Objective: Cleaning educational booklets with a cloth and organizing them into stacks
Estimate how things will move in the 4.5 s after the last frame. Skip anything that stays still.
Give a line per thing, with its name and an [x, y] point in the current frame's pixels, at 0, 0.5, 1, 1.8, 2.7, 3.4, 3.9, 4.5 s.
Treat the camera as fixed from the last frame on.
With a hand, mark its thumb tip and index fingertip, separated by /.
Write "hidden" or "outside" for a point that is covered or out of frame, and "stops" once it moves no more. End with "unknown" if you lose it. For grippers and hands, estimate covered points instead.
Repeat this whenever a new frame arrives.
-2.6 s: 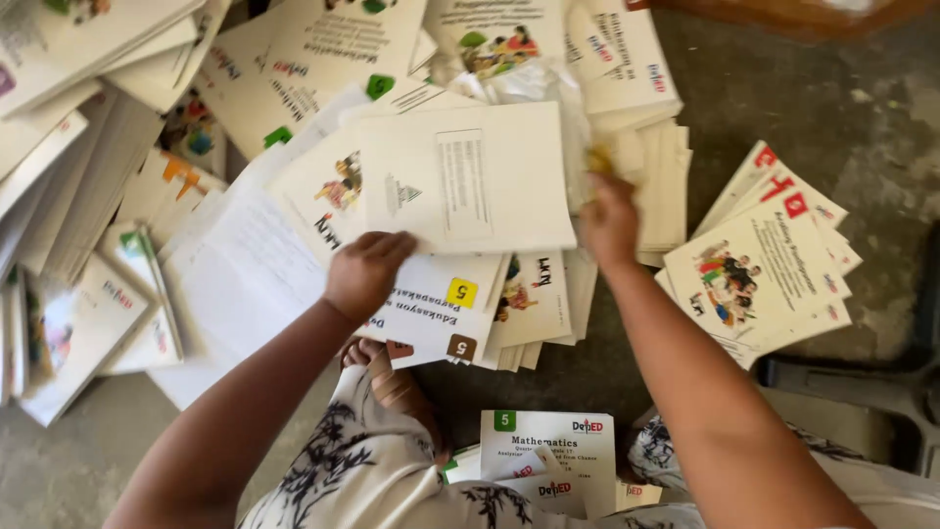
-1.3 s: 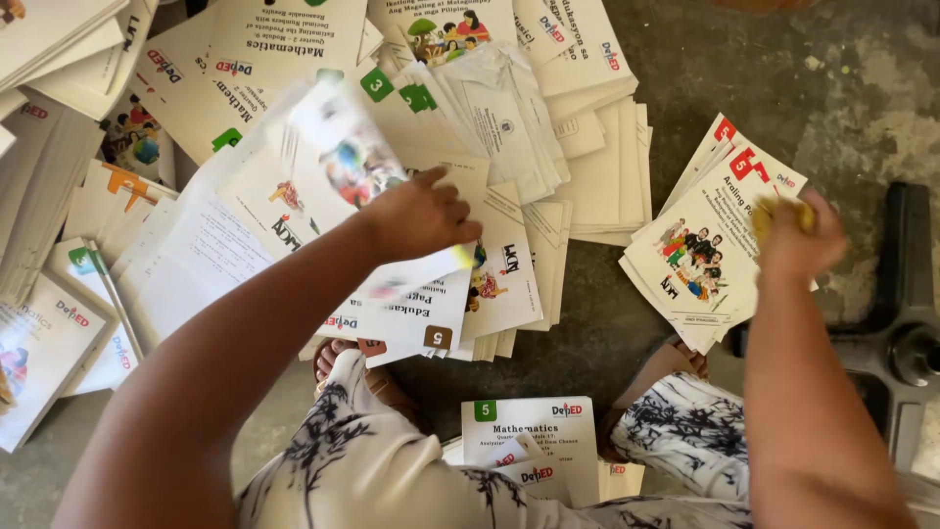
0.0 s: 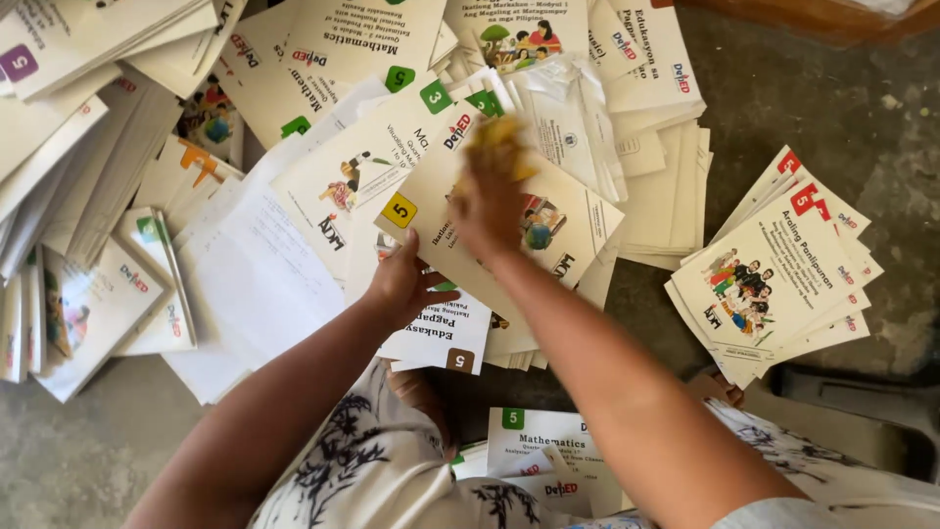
yellow cloth: [496, 147] [677, 184] [442, 234] [607, 246] [809, 154] [418, 223] [736, 125] [543, 141]
Arts booklet with yellow 5 tab: [499, 217] [493, 130] [491, 216] [520, 190] [776, 285] stops
Edukasyon sa Pagpapakatao booklet with brown 5 tab: [433, 323] [433, 323] [433, 323] [433, 323] [468, 193] [457, 239] [513, 247] [478, 266]
left hand: [407, 231]/[415, 237] [426, 211]/[444, 198] [430, 297]/[442, 288] [510, 244]/[507, 230] [367, 201]/[355, 188] [373, 247]/[394, 245] [429, 285]/[457, 285] [404, 290]/[406, 294]
right hand: [455, 205]/[452, 160] [702, 206]/[698, 175] [463, 278]/[431, 245] [618, 270]/[637, 254] [796, 167]/[830, 137] [435, 248]/[416, 214] [718, 163]/[746, 122] [509, 199]/[501, 166]

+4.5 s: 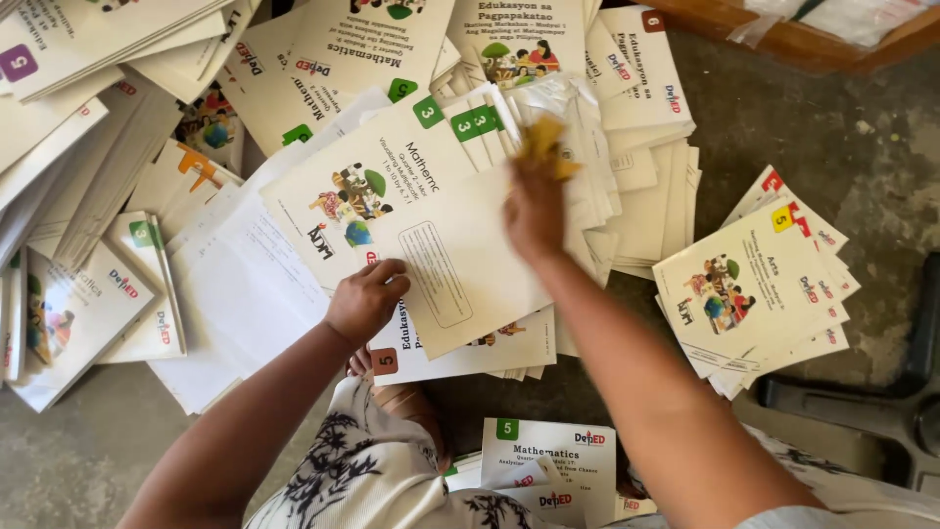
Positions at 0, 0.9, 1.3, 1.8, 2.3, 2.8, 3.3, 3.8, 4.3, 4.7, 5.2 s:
yellow cloth: [543, 147] [683, 317] [568, 274] [427, 220] [461, 260] [538, 195] [467, 235] [694, 315] [745, 409] [691, 251] [494, 168]
Edukasyon sa Pagpapakatao booklet with brown 5 tab: [477, 264] [660, 241] [756, 315] [772, 334] [772, 334] [772, 334] [772, 334] [772, 334] hidden hidden hidden
Edukasyon sa Pagpapakatao booklet with reddish-brown 5 tab: [470, 350] [474, 320] [465, 305] [473, 220] [467, 226] [507, 282] [491, 277] [626, 183] [749, 315] stops
Mathematics booklet with green 3 tab: [360, 191] [360, 191] [360, 191] [360, 191] [360, 191] [360, 191] [360, 191] [360, 191] [335, 287] [451, 277] [462, 265]
left hand: [399, 288]/[401, 292] [534, 301]/[521, 290] [417, 283]/[413, 254] [423, 275]/[413, 234] [407, 278]/[407, 247] [431, 266]/[431, 275] [421, 257]/[417, 261] [460, 237]/[469, 163] [412, 314]/[384, 239] [445, 329]/[453, 266] [402, 286]/[355, 232]
right hand: [508, 201]/[501, 169] [687, 286]/[688, 284] [812, 366]/[830, 357] [439, 259]/[424, 225] [482, 281]/[452, 264] [550, 251]/[542, 224] [455, 292]/[456, 252] [693, 300]/[701, 250] [761, 378]/[788, 395] [679, 247]/[694, 225] [450, 230]/[453, 185]

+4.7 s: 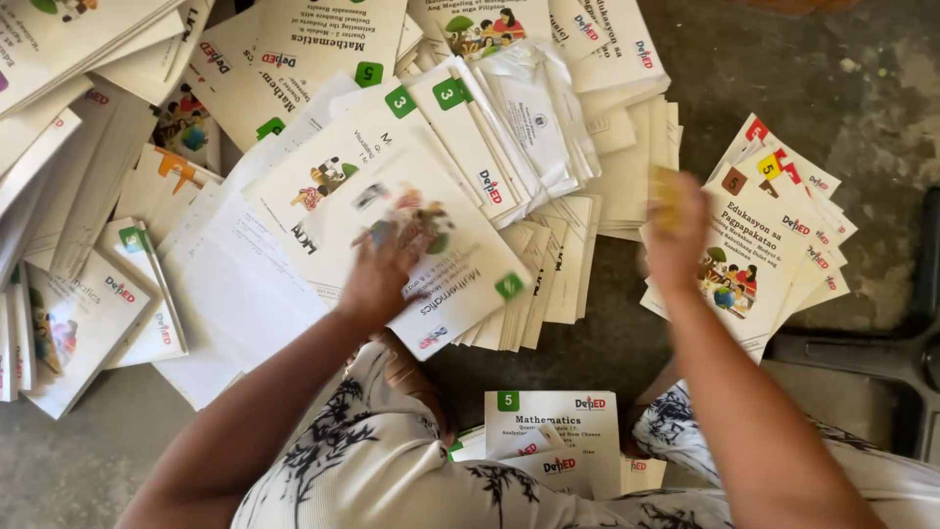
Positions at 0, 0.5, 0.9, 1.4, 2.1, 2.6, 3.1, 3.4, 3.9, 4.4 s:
yellow cloth: [664, 198] [459, 134] [443, 307] [546, 177] [673, 85] [495, 72] [550, 191] [549, 249] [785, 337] [479, 168]
Mathematics booklet with green 3 tab: [426, 250] [436, 237] [456, 258] [460, 173] [438, 150] [430, 196] [443, 192] [503, 109] [744, 259] [733, 254]
Mathematics booklet with green 3 tab: [341, 173] [341, 173] [341, 173] [341, 173] [341, 173] [341, 173] [341, 173] [341, 173] [373, 253] [430, 210]
left hand: [427, 303]/[428, 239] [380, 264]/[327, 213] [368, 255]/[370, 193] [403, 210]/[398, 192] [386, 249]/[414, 232] [380, 273]/[392, 265] [376, 259]/[389, 247] [442, 201]/[454, 202] [365, 280]/[296, 212] [370, 230]/[374, 220]
right hand: [651, 196]/[664, 172] [420, 202]/[417, 154] [462, 340]/[436, 339] [547, 219]/[541, 185] [667, 108]/[709, 73] [453, 137]/[447, 108] [522, 230]/[509, 218] [607, 212]/[555, 203] [764, 285]/[782, 287] [497, 203]/[488, 181]

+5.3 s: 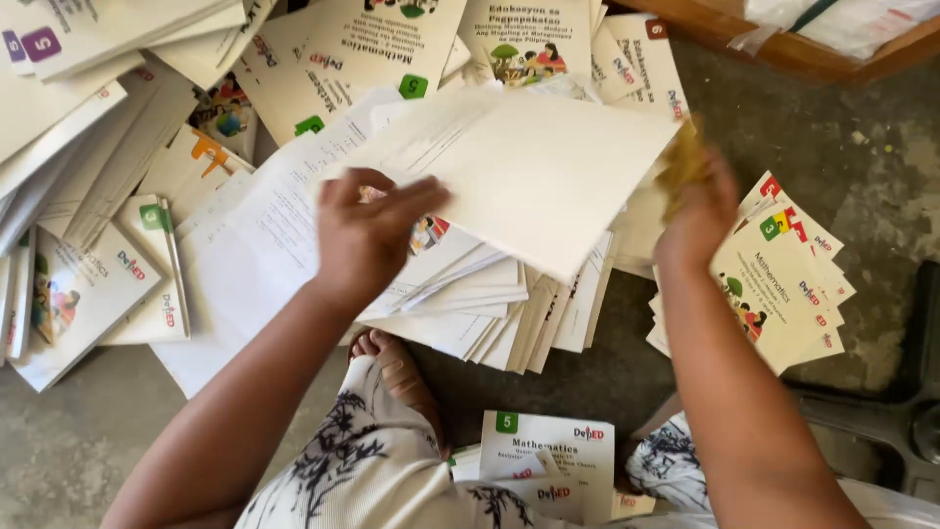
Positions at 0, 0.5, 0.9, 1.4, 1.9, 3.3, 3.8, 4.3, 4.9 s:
yellow cloth: [681, 165] [489, 130] [484, 194] [535, 209] [586, 224] [413, 248] [708, 139] [497, 142] [649, 272]
Mathematics booklet with green 3 tab: [507, 173] [468, 231] [460, 250] [563, 212] [748, 318] [755, 310] stops
Mathematics booklet with green 3 tab: [371, 178] [371, 178] [371, 178] [371, 178] [439, 202] [473, 219] [496, 216] [483, 232] [593, 155]
left hand: [416, 199]/[439, 196] [423, 273]/[420, 279] [399, 268]/[400, 268] [449, 200]/[441, 194] [379, 240]/[329, 163] [396, 253]/[397, 232] [442, 278]/[481, 262] [440, 302]/[452, 293] [481, 236]/[491, 209]
right hand: [671, 185]/[680, 153] [462, 192]/[460, 178] [486, 242]/[470, 232] [637, 258]/[619, 226] [810, 362]/[826, 353] [426, 282]/[401, 249] [683, 160]/[707, 120] [480, 185]/[477, 150] [695, 239]/[644, 233]

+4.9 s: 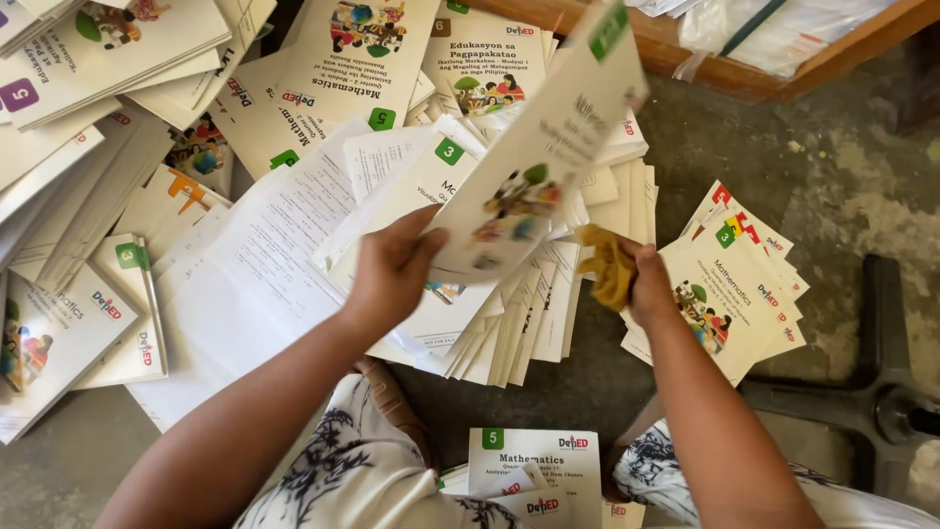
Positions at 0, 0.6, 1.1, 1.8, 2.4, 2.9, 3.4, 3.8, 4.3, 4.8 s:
yellow cloth: [605, 264] [727, 384] [556, 212] [402, 293] [545, 178] [436, 206] [522, 239] [519, 244] [515, 251] [511, 232]
Mathematics booklet with green 3 tab: [536, 154] [704, 293] [694, 299] [694, 299] [694, 299] [694, 299] [694, 299] [694, 299] hidden hidden
Mathematics booklet with green 3 tab: [419, 213] [441, 242] [445, 255] [453, 253] [459, 233] [453, 250] [382, 189] [484, 209] [708, 310] [696, 306]
stack of crumpled white printed papers: [404, 169] [404, 169] [404, 169] [404, 169] [404, 169] [404, 169] [404, 169] [404, 169] [458, 233] [471, 210]
left hand: [444, 237]/[451, 212] [384, 263]/[344, 230] [406, 293]/[361, 248] [368, 277]/[366, 259] [431, 302]/[428, 309] [412, 318]/[414, 323] [217, 226]/[236, 208] [389, 242]/[390, 221] [407, 251]/[357, 206] [425, 196]/[417, 177]
right hand: [642, 231]/[599, 231] [728, 338]/[740, 343] [550, 215]/[559, 190] [411, 314]/[404, 297] [547, 202]/[534, 201] [431, 242]/[415, 220] [521, 227]/[508, 197] [531, 257]/[528, 241] [735, 336]/[772, 356] [481, 272]/[481, 232]

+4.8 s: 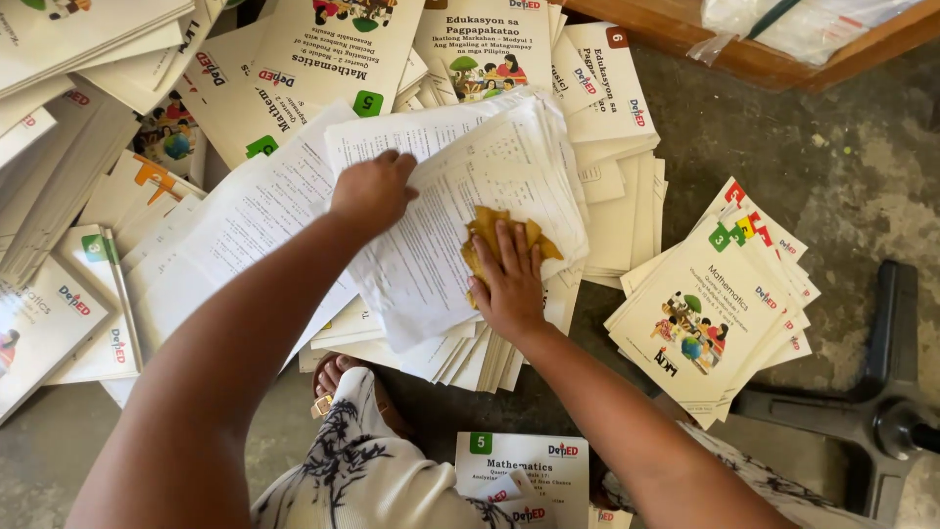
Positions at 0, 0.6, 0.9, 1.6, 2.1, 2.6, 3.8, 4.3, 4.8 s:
yellow cloth: [507, 242] [522, 234] [490, 229] [556, 288] [539, 319] [536, 318] [538, 309] stops
stack of crumpled white printed papers: [463, 220] [470, 228] [476, 237] [459, 251] [461, 247] [462, 238] [505, 284] [465, 251] [465, 246]
loose white worksheet pages: [250, 228] [250, 228] [250, 228] [250, 228] [294, 258] [291, 250] [441, 209] [451, 232] [453, 232]
left hand: [415, 198]/[407, 177] [418, 237]/[374, 169] [410, 272]/[358, 222] [368, 274]/[339, 234] [300, 231]/[244, 177] [286, 238]/[214, 183] [394, 203]/[385, 166] [419, 235]/[364, 200] [427, 254]/[389, 217]
right hand: [472, 283]/[474, 240] [507, 273]/[491, 234] [475, 269]/[454, 233] [549, 249]/[556, 249] [511, 282]/[526, 273] [520, 282]/[534, 272] [570, 252]/[536, 258] [511, 249]/[524, 261] [499, 274]/[517, 266]

